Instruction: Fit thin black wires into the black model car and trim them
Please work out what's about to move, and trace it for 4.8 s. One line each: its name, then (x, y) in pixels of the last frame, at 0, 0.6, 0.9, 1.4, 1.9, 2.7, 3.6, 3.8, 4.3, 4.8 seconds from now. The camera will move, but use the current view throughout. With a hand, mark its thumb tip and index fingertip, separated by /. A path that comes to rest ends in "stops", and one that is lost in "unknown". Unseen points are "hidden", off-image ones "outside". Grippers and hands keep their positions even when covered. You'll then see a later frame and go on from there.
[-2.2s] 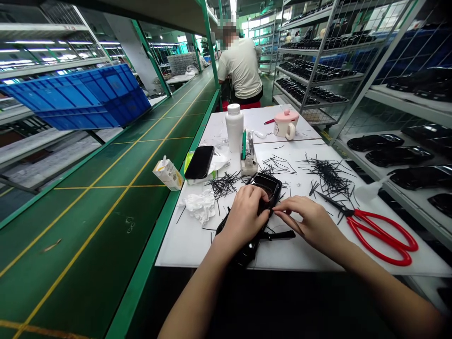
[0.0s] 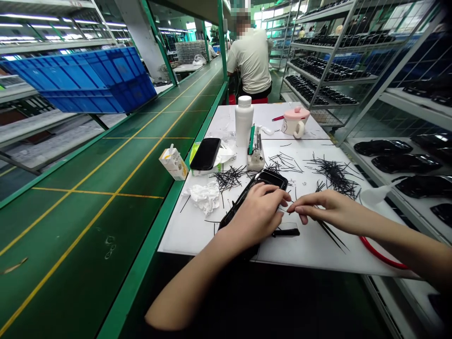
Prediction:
red-handled scissors: (371, 241) (371, 241) (371, 241) (371, 241) (371, 241) (371, 241) (371, 241) (371, 241) (371, 241) (364, 220)
thin black wire: (285, 209) (282, 206) (281, 210) (279, 214) (275, 220) (267, 222) (277, 219) (281, 214) (289, 210) (284, 218)
left hand: (279, 211)/(291, 208) (279, 206)/(275, 205) (268, 205)/(274, 205) (267, 206)/(273, 200) (266, 207)/(274, 200) (250, 202)/(254, 198) (271, 212)/(278, 212) (277, 217)/(285, 215) (277, 210)/(271, 214) (272, 207)/(263, 214)
right hand: (293, 208)/(292, 218) (286, 207)/(282, 210) (285, 212)/(283, 216) (284, 214)/(281, 220) (281, 219)/(274, 223) (275, 224)/(266, 225) (283, 220)/(276, 223) (290, 214)/(279, 218) (308, 216)/(293, 211) (367, 230)/(358, 214)

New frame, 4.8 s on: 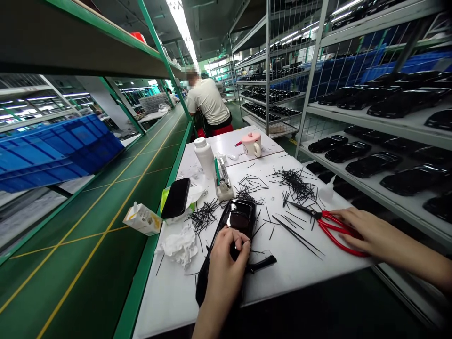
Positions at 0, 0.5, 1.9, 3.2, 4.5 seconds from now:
red-handled scissors: (331, 223) (316, 252) (298, 252) (328, 225) (328, 225)
translucent glue bottle: (326, 192) (326, 192) (326, 192) (319, 188) (261, 231)
thin black wire: (257, 251) (255, 255) (254, 238) (246, 243) (243, 243)
left hand: (245, 242)/(236, 254) (243, 242)/(234, 256) (244, 244)/(234, 260) (235, 238)/(225, 251) (235, 243)/(228, 256)
right hand: (338, 231)/(328, 216) (321, 263)/(313, 234) (304, 262)/(296, 239) (313, 190)/(313, 183) (247, 228)/(257, 239)

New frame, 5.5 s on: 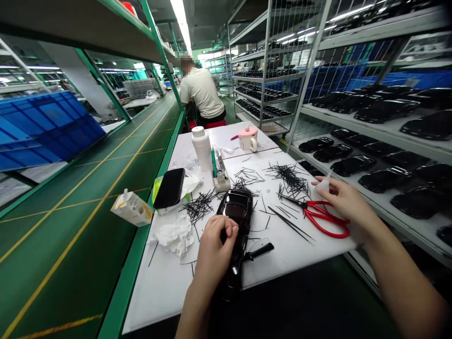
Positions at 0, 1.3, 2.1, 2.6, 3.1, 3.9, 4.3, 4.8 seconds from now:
black tweezers: (290, 223) (293, 208) (283, 219) (270, 222) (270, 221) (261, 227) (264, 227) (264, 223)
thin black wire: (245, 229) (259, 221) (257, 239) (249, 241) (249, 237) (246, 238) hidden hidden
left hand: (233, 226)/(226, 239) (247, 225)/(243, 236) (225, 225)/(217, 237) (195, 231)/(185, 241) (197, 232)/(186, 243) (212, 236)/(204, 242) stops
right hand: (315, 188)/(312, 179) (269, 218)/(267, 217) (266, 231)/(266, 233) (256, 234)/(257, 236) (255, 232)/(256, 234) (251, 237)/(247, 241) (252, 239)/(249, 239) (253, 235)/(250, 237)

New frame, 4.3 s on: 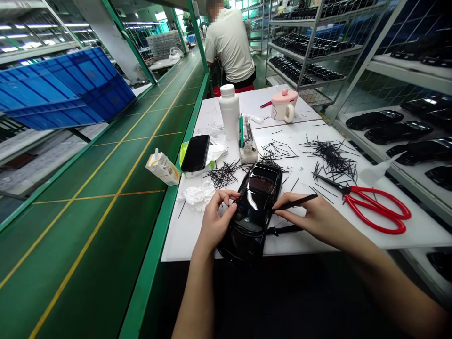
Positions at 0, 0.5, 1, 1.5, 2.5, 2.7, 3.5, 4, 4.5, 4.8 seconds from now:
black tweezers: (296, 202) (298, 199) (295, 198) (284, 197) (324, 174) (308, 175) (305, 186) stops
thin pointed stick: hidden hidden hidden hidden hidden hidden (248, 132) (311, 158) (286, 200) (284, 200)
right hand: (278, 212)/(274, 212) (279, 208)/(275, 210) (277, 208)/(273, 210) (273, 207)/(270, 209) (296, 188)/(299, 192) (310, 188)/(323, 193) (247, 119)/(252, 126) (325, 140)/(330, 153) (298, 187)/(303, 198) (292, 189)/(297, 199)

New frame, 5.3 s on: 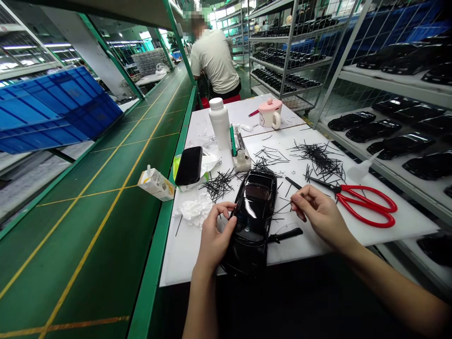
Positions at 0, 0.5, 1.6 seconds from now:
thin pointed stick: (284, 207) (282, 169) (285, 233)
left hand: (233, 216)/(228, 220) (251, 230)/(248, 216) (266, 238)/(256, 203)
right hand: (291, 195)/(296, 205) (290, 155)/(295, 166) (299, 230)/(292, 232)

